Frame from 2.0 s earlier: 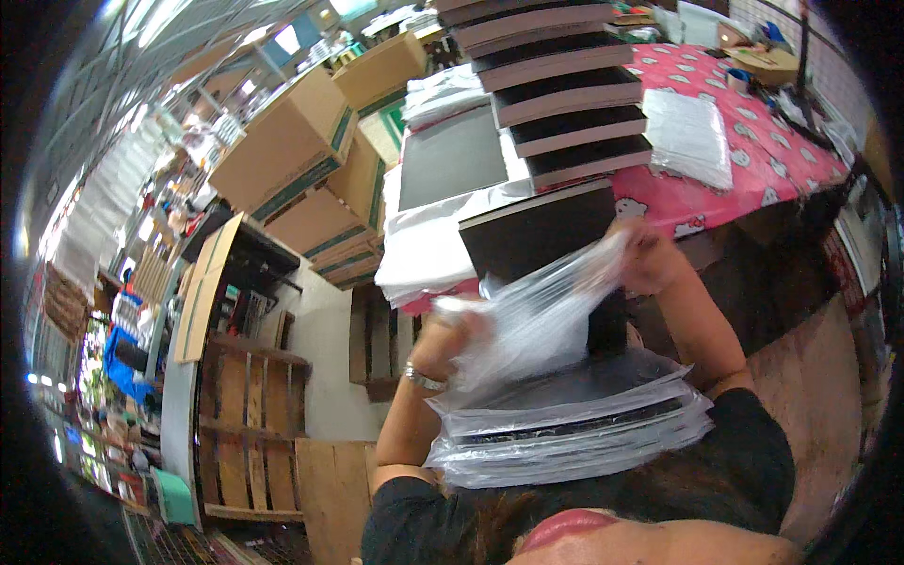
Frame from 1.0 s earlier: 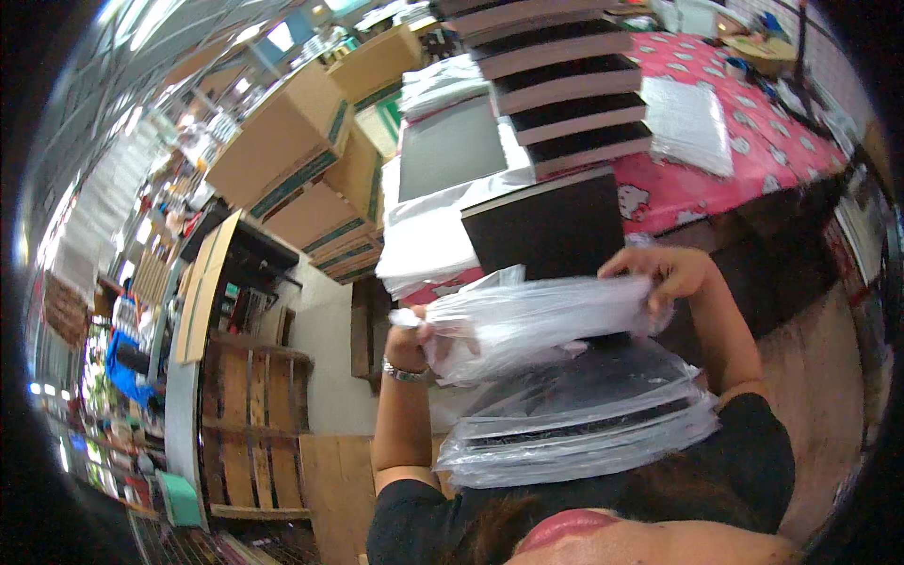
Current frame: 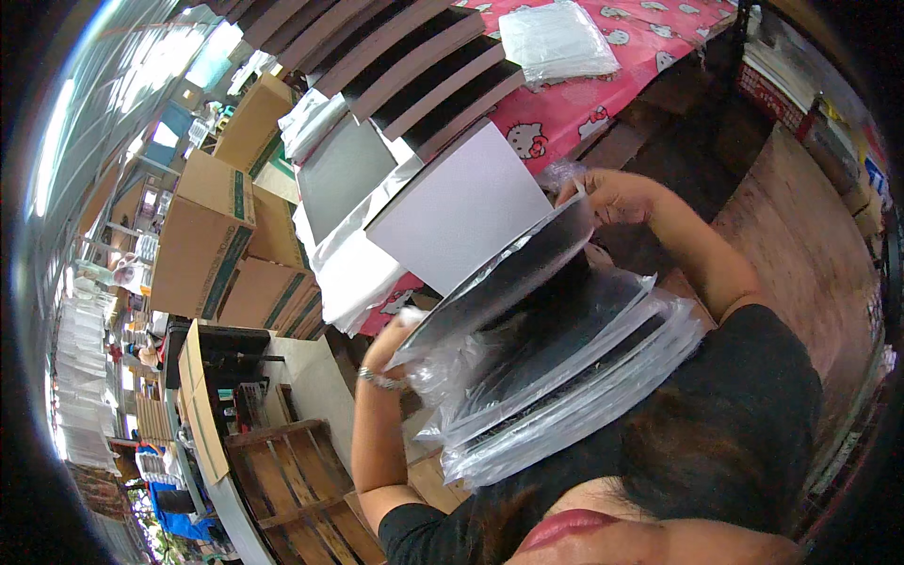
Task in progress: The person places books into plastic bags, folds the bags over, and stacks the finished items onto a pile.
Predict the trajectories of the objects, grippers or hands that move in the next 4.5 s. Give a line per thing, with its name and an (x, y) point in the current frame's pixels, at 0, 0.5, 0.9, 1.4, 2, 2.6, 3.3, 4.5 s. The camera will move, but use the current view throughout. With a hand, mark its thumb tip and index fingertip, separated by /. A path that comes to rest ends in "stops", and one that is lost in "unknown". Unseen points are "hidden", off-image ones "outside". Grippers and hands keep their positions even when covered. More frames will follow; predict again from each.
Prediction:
black and white board: (511, 290) (500, 273) (544, 332) (537, 330) stops
black and white board: (463, 215) (463, 215) (463, 215) (463, 215) (463, 215) (463, 215) (463, 215) (519, 289)
bunch of clear plastic bags: (441, 367) (450, 387) (390, 361) (414, 271) (438, 307) (494, 346) (453, 330) hidden
clear plastic bag: (506, 280) (494, 275) (544, 332) (537, 330) stops
clear plastic bag: hidden hidden hidden hidden (448, 272) (517, 258) (465, 251) (523, 285)
left hand: (427, 325)/(437, 317) (464, 354)/(470, 356) (364, 348)/(349, 328) (393, 258)/(391, 245) (400, 284)/(407, 273) (471, 357)/(474, 332) (378, 303)/(377, 285) (478, 336)/(482, 337)
right hand: (585, 215)/(565, 209) (590, 226)/(580, 227) (563, 302)/(551, 296) (414, 228)/(396, 204) (485, 277)/(491, 280) (539, 166)/(531, 170) (536, 159)/(503, 132) (613, 258)/(603, 256)

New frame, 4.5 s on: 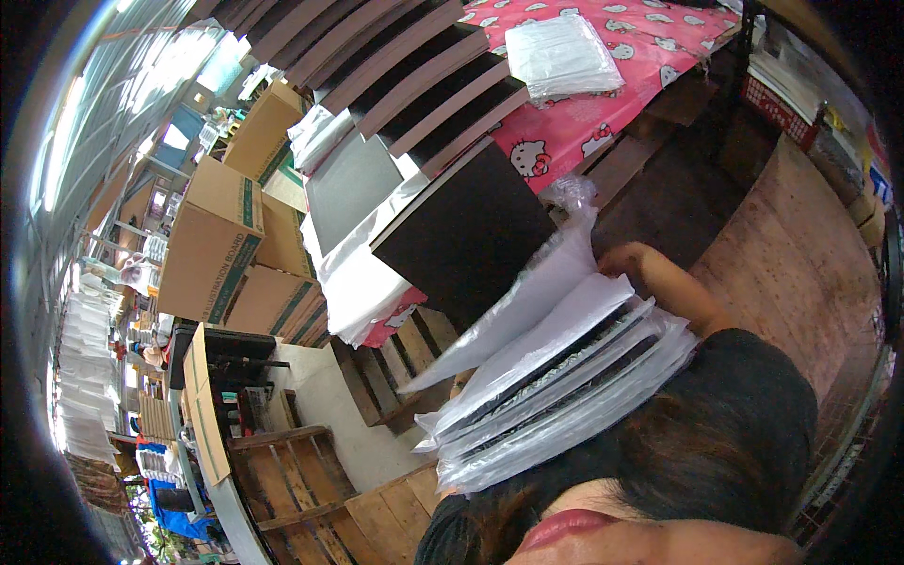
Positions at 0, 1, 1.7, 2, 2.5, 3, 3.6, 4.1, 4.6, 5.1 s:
black and white board: (516, 308) (524, 353) stops
black and white board: (470, 237) (470, 237) (470, 237) (470, 237) (470, 237) (470, 237) (470, 237) (470, 237) (483, 240) (527, 287)
bunch of clear plastic bags: hidden (410, 298) (427, 299) (434, 292) (426, 304) (434, 366) (414, 382) (466, 358) (467, 334) (437, 373)
clear plastic bag: (520, 304) (524, 355) stops
clear plastic bag: hidden hidden hidden (417, 246) (419, 255) (468, 283) (448, 321) (482, 253) (471, 250) (516, 303)
left hand: (476, 354)/(480, 354) (387, 265)/(373, 239) (394, 266)/(382, 264) (411, 261)/(391, 261) (393, 264)/(378, 278) (384, 337)/(403, 325) (377, 374)/(396, 352) (408, 339)/(420, 323) (406, 288)/(378, 267) (435, 336)/(430, 336)
right hand: (610, 274)/(600, 272) (407, 258)/(400, 241) (416, 249)/(404, 236) (401, 226)/(394, 213) (406, 226)/(411, 220) (510, 232)/(504, 231) (538, 241)/(531, 234) (546, 171)/(525, 153) (538, 185)/(504, 157) (576, 239)/(567, 233)

